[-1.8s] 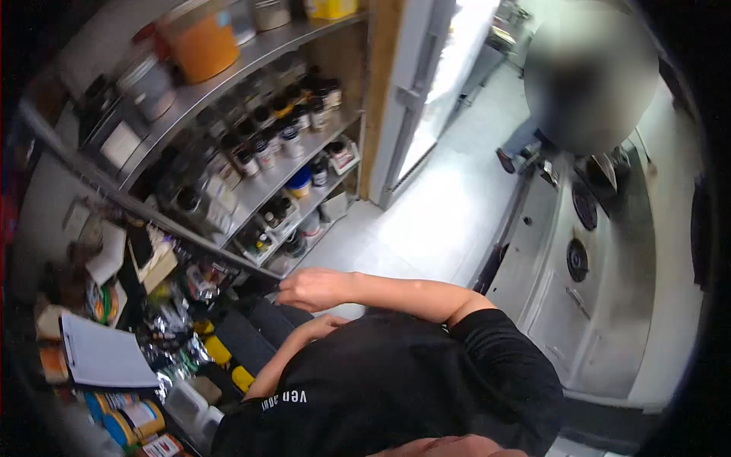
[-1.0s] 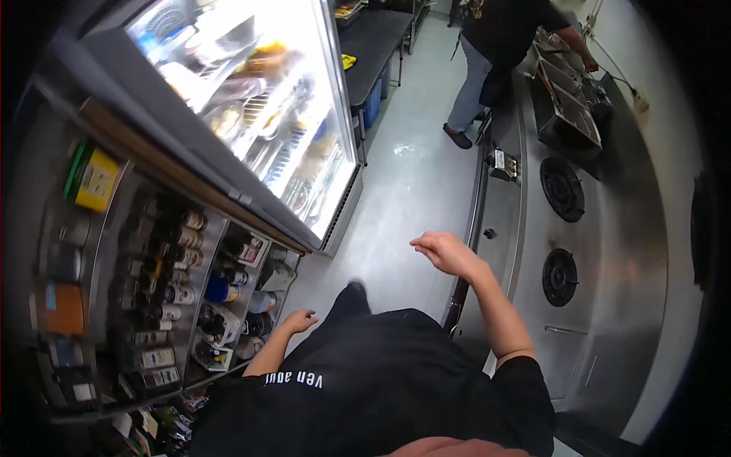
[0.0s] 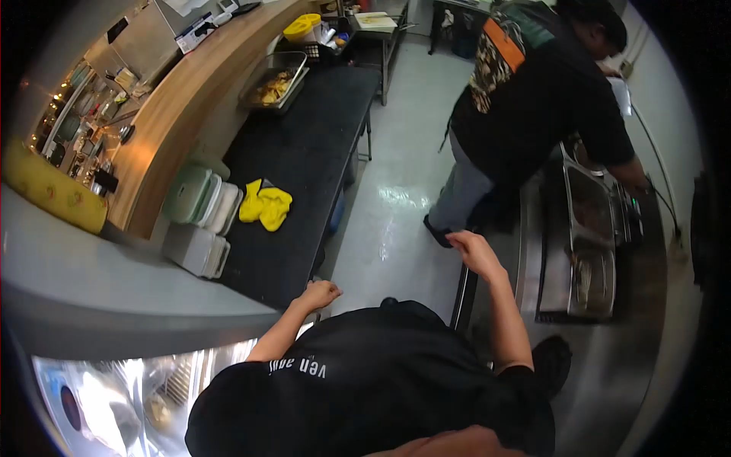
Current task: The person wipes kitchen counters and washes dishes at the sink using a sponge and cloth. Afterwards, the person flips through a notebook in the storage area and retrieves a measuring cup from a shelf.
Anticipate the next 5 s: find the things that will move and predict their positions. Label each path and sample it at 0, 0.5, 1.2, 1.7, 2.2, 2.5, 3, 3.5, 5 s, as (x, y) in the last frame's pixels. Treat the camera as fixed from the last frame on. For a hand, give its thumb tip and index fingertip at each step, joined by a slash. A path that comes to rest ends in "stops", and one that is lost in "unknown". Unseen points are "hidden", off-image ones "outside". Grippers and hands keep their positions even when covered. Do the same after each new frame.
left hand: (341, 293)/(336, 293) (299, 165)/(288, 160) (324, 73)/(309, 74) (369, 43)/(359, 37) (404, 14)/(403, 10) (400, 15)/(399, 14) outside outside outside
right hand: (458, 247)/(451, 237) (361, 82)/(355, 76) (455, 82)/(456, 84) (399, 8)/(396, 10) (475, 58)/(477, 59) (473, 47)/(472, 48) (435, 7)/(433, 8) (432, 9)/(430, 11) outside

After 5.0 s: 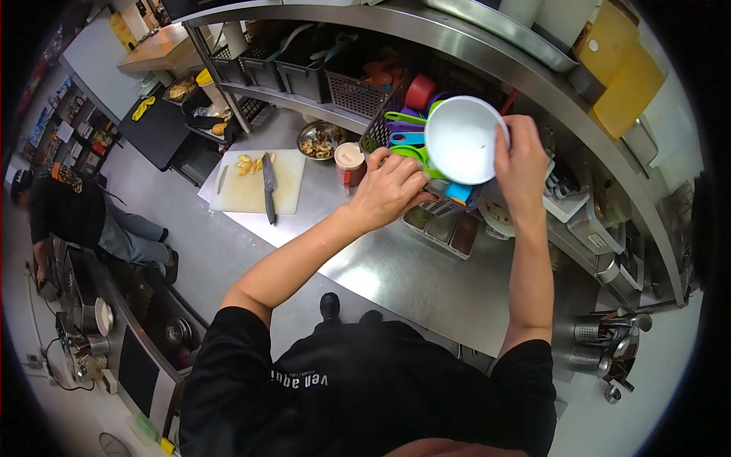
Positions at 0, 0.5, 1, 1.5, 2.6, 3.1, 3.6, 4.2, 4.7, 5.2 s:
green measuring cup: hidden (467, 101) (471, 90) (473, 72) (286, 158) (278, 168) (238, 235) (206, 187) (190, 175) (161, 136)
white bowl: (465, 139) (528, 243) (479, 300) (507, 258) (448, 84) (447, 75) (451, 75) (451, 75) hidden hidden
brown plastic basket of measuring utensils: (420, 154) (444, 124) (444, 124) (444, 124) (444, 124) (444, 124) (444, 124) (444, 124) (444, 124) hidden
left hand: (429, 199)/(425, 181) (454, 129)/(454, 112) (438, 90)/(438, 87) (428, 80)/(438, 70) (286, 192)/(308, 180) (280, 207)/(300, 192) (250, 268)/(265, 259) (194, 279)/(203, 276) (167, 239)/(171, 235) (122, 215)/(119, 213)
right hand: (502, 129)/(505, 125) (550, 244)/(553, 245) (505, 300)/(508, 301) (537, 265)/(540, 263) (436, 103)/(445, 91) (429, 95)/(436, 83) (254, 243)/(251, 256) (209, 203)/(210, 214) (196, 186)/(198, 196) (164, 146)/(166, 153)

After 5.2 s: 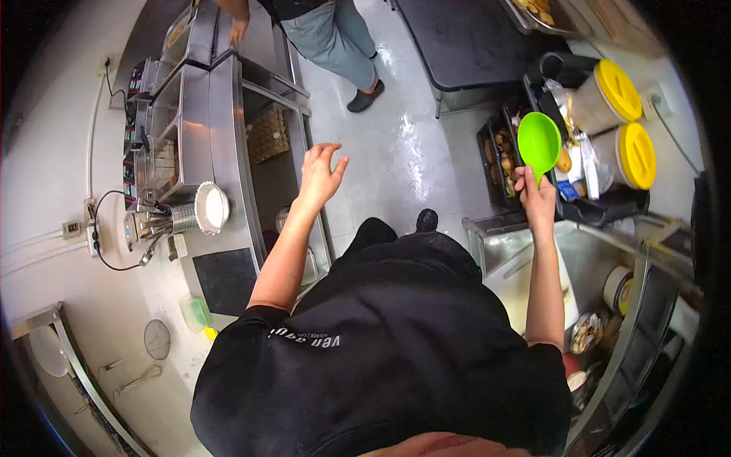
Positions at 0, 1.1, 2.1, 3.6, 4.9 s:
green measuring cup: (539, 144) (413, 4) outside hidden hidden
left hand: (346, 162)/(339, 148) outside outside outside outside
right hand: (527, 168)/(516, 172) (410, 12)/(415, 23) outside outside outside

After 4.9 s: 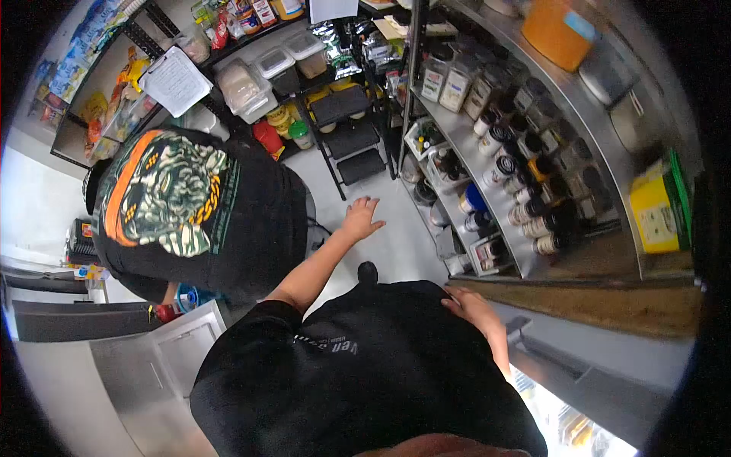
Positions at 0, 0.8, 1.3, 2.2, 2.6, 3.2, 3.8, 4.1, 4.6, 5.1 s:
black step stool: (348, 135) (348, 135) (347, 131) (346, 128) (344, 135) (343, 121) (339, 107) (331, 98) (295, 93) hidden
left hand: (381, 227)/(375, 204) (330, 90)/(313, 82) (309, 94)/(296, 88) (306, 97)/(295, 100) (304, 115)/(295, 112) (305, 106)/(295, 102) (305, 99)/(294, 94) (305, 97)/(297, 88) (272, 122)/(268, 114) (167, 216)/(161, 225)
right hand: (447, 300)/(449, 288) (428, 104)/(425, 104) (413, 61)/(412, 63) (412, 15)/(424, 15) (413, 26)/(422, 15) (417, 30)/(424, 23) (427, 20)/(430, 21) (436, 19)/(444, 20) (278, 46)/(290, 45) (183, 128)/(187, 124)

